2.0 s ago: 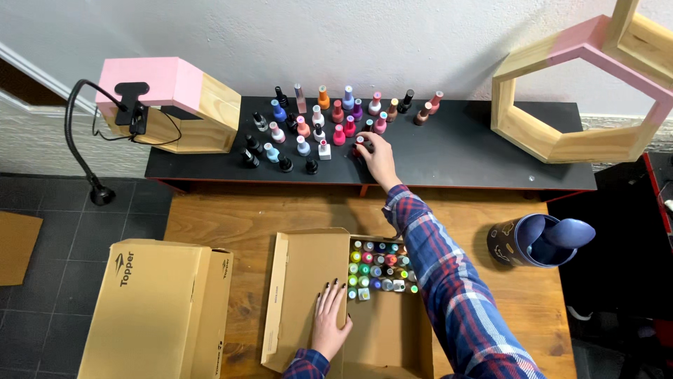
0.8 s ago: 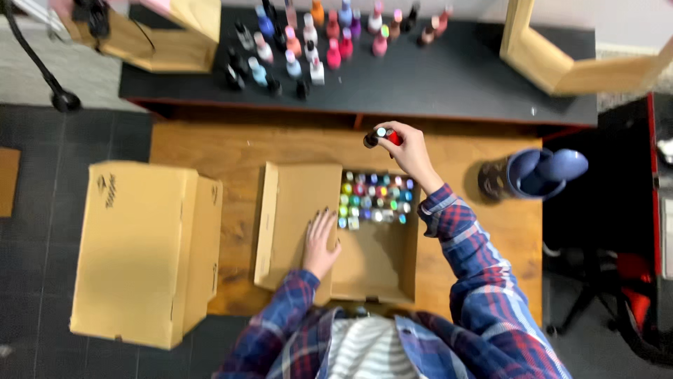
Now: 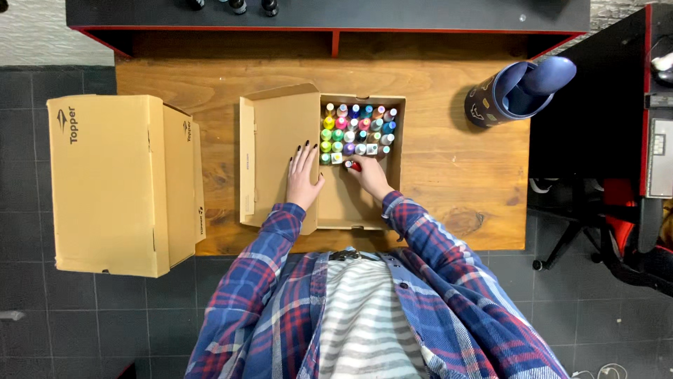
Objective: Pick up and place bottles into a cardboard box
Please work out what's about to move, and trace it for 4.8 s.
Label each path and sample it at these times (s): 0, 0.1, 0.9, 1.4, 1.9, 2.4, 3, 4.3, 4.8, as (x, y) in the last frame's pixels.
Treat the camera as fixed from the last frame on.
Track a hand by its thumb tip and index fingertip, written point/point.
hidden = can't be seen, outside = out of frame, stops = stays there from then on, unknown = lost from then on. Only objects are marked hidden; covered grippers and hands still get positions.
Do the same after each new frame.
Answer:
small black nail polish bottle: (270, 7) (270, 7) (270, 7) (270, 7) (270, 7) (270, 7) (271, 3) (389, 136) (382, 163)
round black nail polish bottle: (238, 5) (238, 5) (238, 5) (238, 5) (238, 5) (238, 5) (238, 5) (349, 125) (371, 161)
left hand: (319, 177)/(316, 147) (319, 177)/(316, 147) (320, 177)/(317, 147) (319, 177)/(317, 147) (319, 177)/(317, 148) (316, 176)/(312, 143) (295, 145)/(290, 124) (353, 127)/(358, 111) (374, 169)/(379, 157)
right hand: (349, 171)/(345, 160) (348, 171)/(345, 160) (362, 167)/(356, 160) (354, 164)/(351, 157) (359, 168)/(357, 160) (313, 60)/(307, 53) outside (389, 140)/(389, 125) (385, 167)/(384, 159)

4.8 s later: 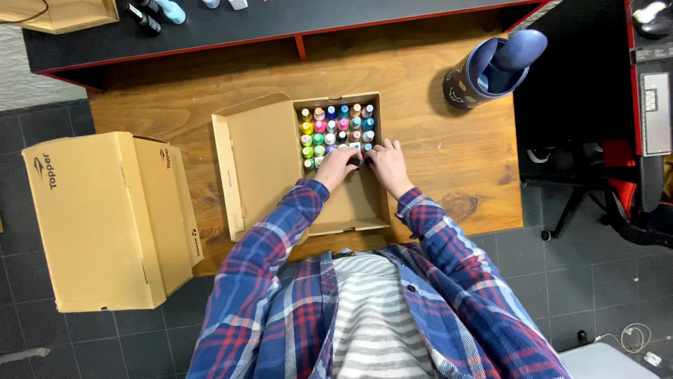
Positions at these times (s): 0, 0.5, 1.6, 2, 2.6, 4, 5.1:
black nail polish bottle with label: (145, 21) (145, 21) (145, 21) (137, 9) (213, 53) (348, 169) (355, 164)
square white nail polish bottle: outside outside outside outside (278, 43) (366, 157) (366, 166)
left hand: (358, 169)/(360, 157) (359, 161)/(359, 153) (120, 34)/(113, 25) (114, 2)/outside (183, 47)/(172, 26) (349, 177)/(348, 169) (254, 85)/(258, 74)
right hand: (370, 165)/(367, 158) (367, 158)/(364, 156) (217, 6)/outside outside (261, 31)/(255, 16) (364, 169)/(366, 167) (303, 62)/(296, 56)

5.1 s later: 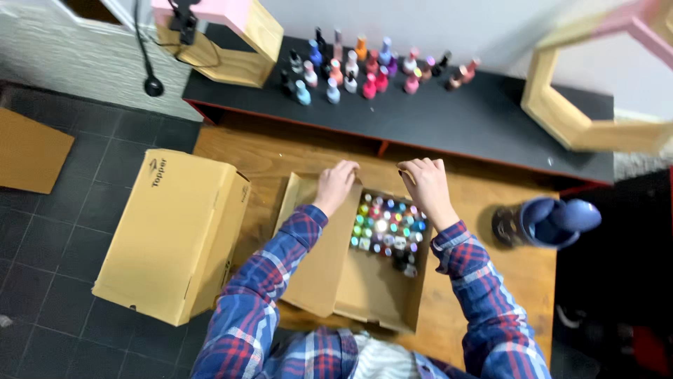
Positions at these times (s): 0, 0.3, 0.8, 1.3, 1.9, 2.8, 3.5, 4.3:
light blue nail polish bottle: (302, 94) (302, 94) (301, 87) (285, 95) (282, 83) (352, 216) (381, 264) (371, 258)
glossy black nail polish bottle: (286, 82) (286, 82) (286, 82) (286, 82) (286, 76) (364, 221) (388, 265) hidden
hot pink nail polish bottle: (369, 87) (369, 87) (368, 80) (386, 88) (392, 78) (408, 218) (433, 281) (388, 272)
magenta nail polish bottle: (382, 80) (382, 80) (382, 80) (382, 80) (380, 78) (389, 221) (421, 282) (381, 274)
left hand: (352, 174)/(359, 168) (304, 110)/(306, 95) (298, 88)/(297, 75) (273, 81)/(273, 78) (292, 71)/(282, 65) (369, 220)/(366, 208) (393, 272)/(397, 265) (372, 265)/(373, 258)
right hand: (402, 175)/(399, 169) (380, 123)/(373, 107) (364, 84)/(364, 61) (393, 69)/(388, 59) (379, 74)/(382, 61) (395, 217)/(398, 209) (426, 287)/(432, 281) (387, 280)/(390, 271)

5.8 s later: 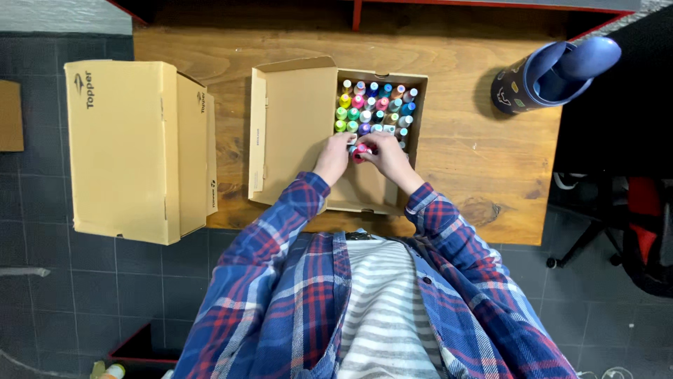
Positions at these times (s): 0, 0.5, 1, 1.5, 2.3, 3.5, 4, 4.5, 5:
hot pink nail polish bottle: (363, 149) (340, 148) stops
rose pink nail polish bottle: outside outside outside outside outside (406, 154) (396, 172) (398, 170) (401, 169)
pale lavender nail polish bottle: outside outside outside outside outside (372, 150) (379, 172) (386, 168) (387, 166)
left hand: (345, 143)/(357, 136) (310, 145)/(321, 134) (290, 119)/(296, 106) (277, 95)/(278, 78) outside (374, 155)/(381, 145) (381, 177)/(388, 170) (389, 167)/(393, 164) (389, 166)/(394, 157)
right hand: (359, 156)/(357, 142) (339, 153)/(336, 148) (373, 94)/(370, 83) outside outside (411, 153)/(410, 144) (400, 174)/(402, 169) (405, 167)/(403, 167) (409, 164)/(409, 163)

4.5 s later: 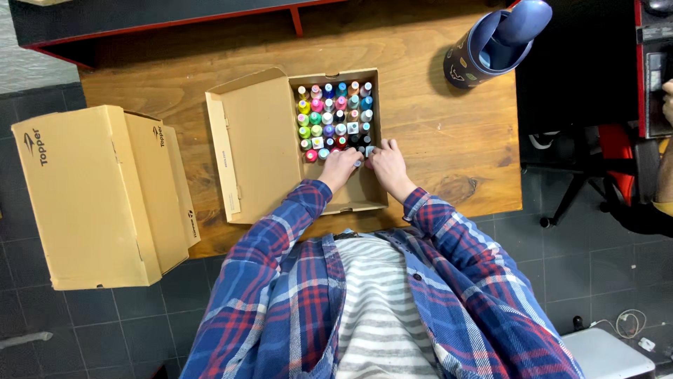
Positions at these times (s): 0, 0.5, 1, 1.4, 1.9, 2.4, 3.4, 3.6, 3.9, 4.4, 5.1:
brown nail polish bottle: outside outside outside outside outside outside outside outside outside (380, 2) (381, 142)
coral nail polish bottle: outside outside outside outside outside outside outside outside outside (363, 10) (365, 145)
dark bronze nail polish bottle: outside outside outside outside outside outside outside outside outside (287, 15) (318, 163)
tall black nail polish bottle: outside outside outside outside outside outside outside outside outside (303, 8) (327, 167)
left hand: (358, 162)/(361, 158) (358, 162)/(361, 152) (309, 97)/(308, 93) (277, 31)/(275, 25) outside outside outside outside outside (301, 13)/outside (331, 175)/(329, 163)
right hand: (373, 159)/(372, 159) (376, 156)/(376, 154) (376, 20)/(373, 12) outside outside outside outside outside outside (367, 8)/outside (373, 154)/(370, 141)

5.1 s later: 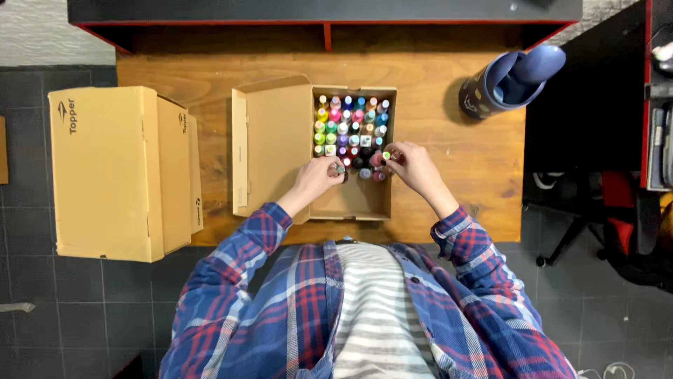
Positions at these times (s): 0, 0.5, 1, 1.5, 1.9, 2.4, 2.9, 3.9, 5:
brown nail polish bottle: (395, 156) (397, 183) hidden hidden hidden (374, 174) (336, 173) (317, 172) hidden
coral nail polish bottle: (380, 158) (383, 182) (369, 186) (343, 178) (344, 175) (347, 174) hidden hidden hidden
tall black nail polish bottle: (342, 173) (355, 178) (358, 175) (358, 175) (358, 175) (358, 175) hidden hidden hidden
left hand: (345, 180)/(344, 170) (357, 183)/(357, 177) (353, 186)/(353, 171) (332, 179)/(334, 169) (336, 174)/(337, 173) (339, 170)/(336, 169) (308, 167)/(306, 152) (297, 168)/(290, 156) (224, 39)/(216, 27)
right hand: (387, 166)/(386, 153) (389, 191)/(391, 180) (375, 192)/(375, 185) (345, 181)/(346, 176) (346, 179)/(349, 175) (371, 184)/(372, 171) (343, 177)/(345, 157) (324, 171)/(324, 149) outside

